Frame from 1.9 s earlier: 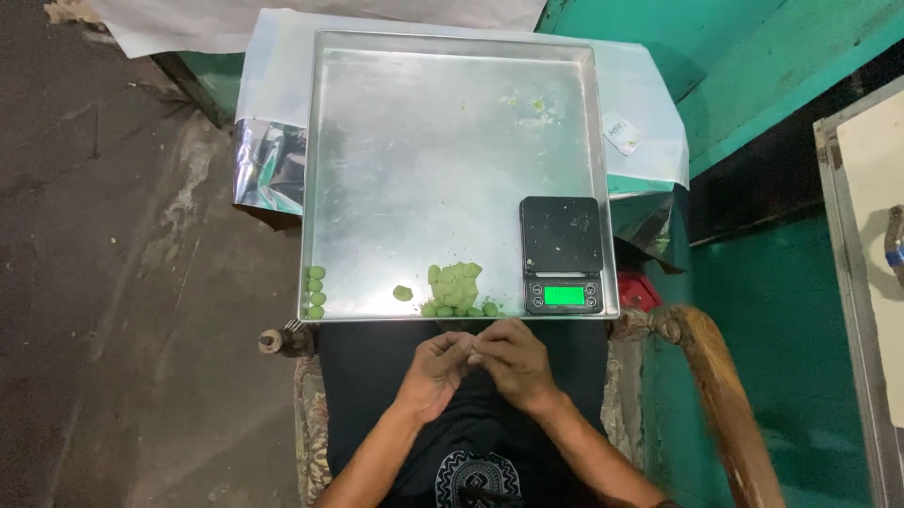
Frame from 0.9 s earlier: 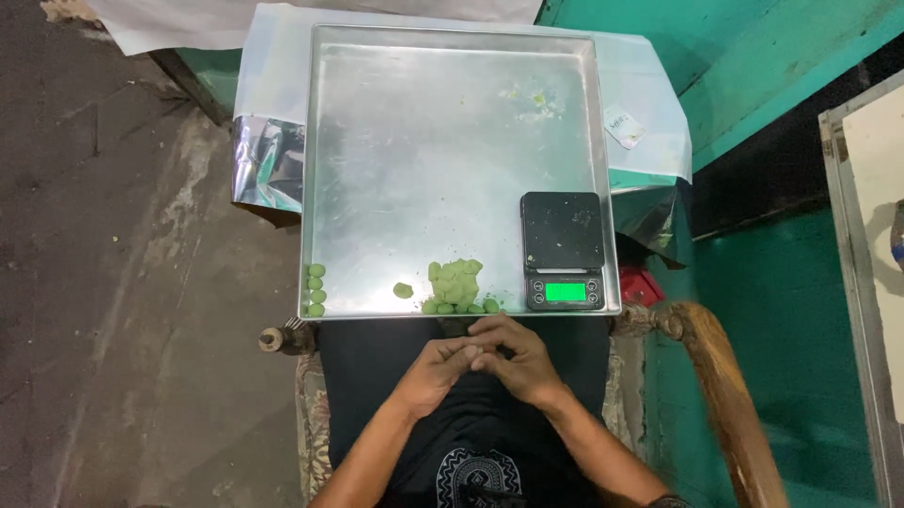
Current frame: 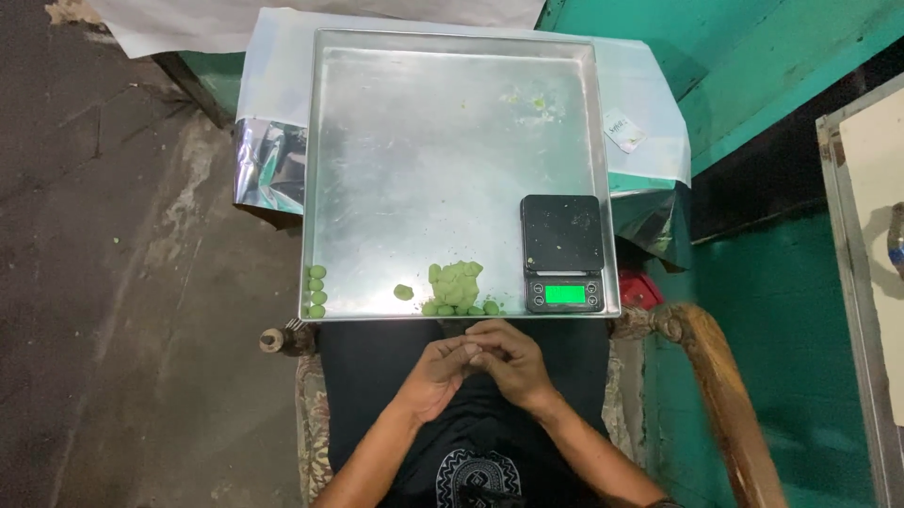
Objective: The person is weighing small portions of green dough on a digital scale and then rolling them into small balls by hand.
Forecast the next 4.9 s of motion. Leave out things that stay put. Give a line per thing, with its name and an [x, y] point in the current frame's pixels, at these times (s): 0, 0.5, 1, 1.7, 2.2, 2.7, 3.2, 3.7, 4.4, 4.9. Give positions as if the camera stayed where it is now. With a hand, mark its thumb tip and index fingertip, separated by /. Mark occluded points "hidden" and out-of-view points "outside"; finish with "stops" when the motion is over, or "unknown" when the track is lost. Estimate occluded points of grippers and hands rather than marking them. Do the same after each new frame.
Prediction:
left hand: [475, 348]/[494, 343] [467, 340]/[473, 364] [480, 356]/[494, 366] [482, 351]/[499, 353] [474, 334]/[487, 359] [484, 341]/[495, 357] [475, 344]/[488, 347] [473, 342]/[492, 339] [475, 339]/[483, 315] [472, 341]/[484, 330]

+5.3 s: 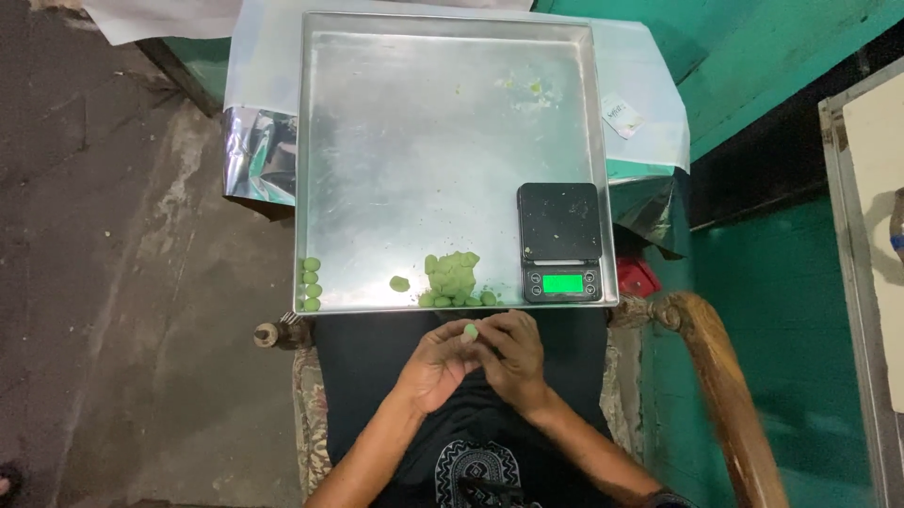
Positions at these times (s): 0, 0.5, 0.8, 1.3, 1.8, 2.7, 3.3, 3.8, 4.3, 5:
left hand: [470, 334]/[475, 322] [471, 332]/[476, 324] [476, 335]/[486, 326] [463, 326]/[480, 327] [479, 335]/[494, 345] [468, 314]/[476, 352] [473, 330]/[491, 341] [481, 344]/[488, 341] stops

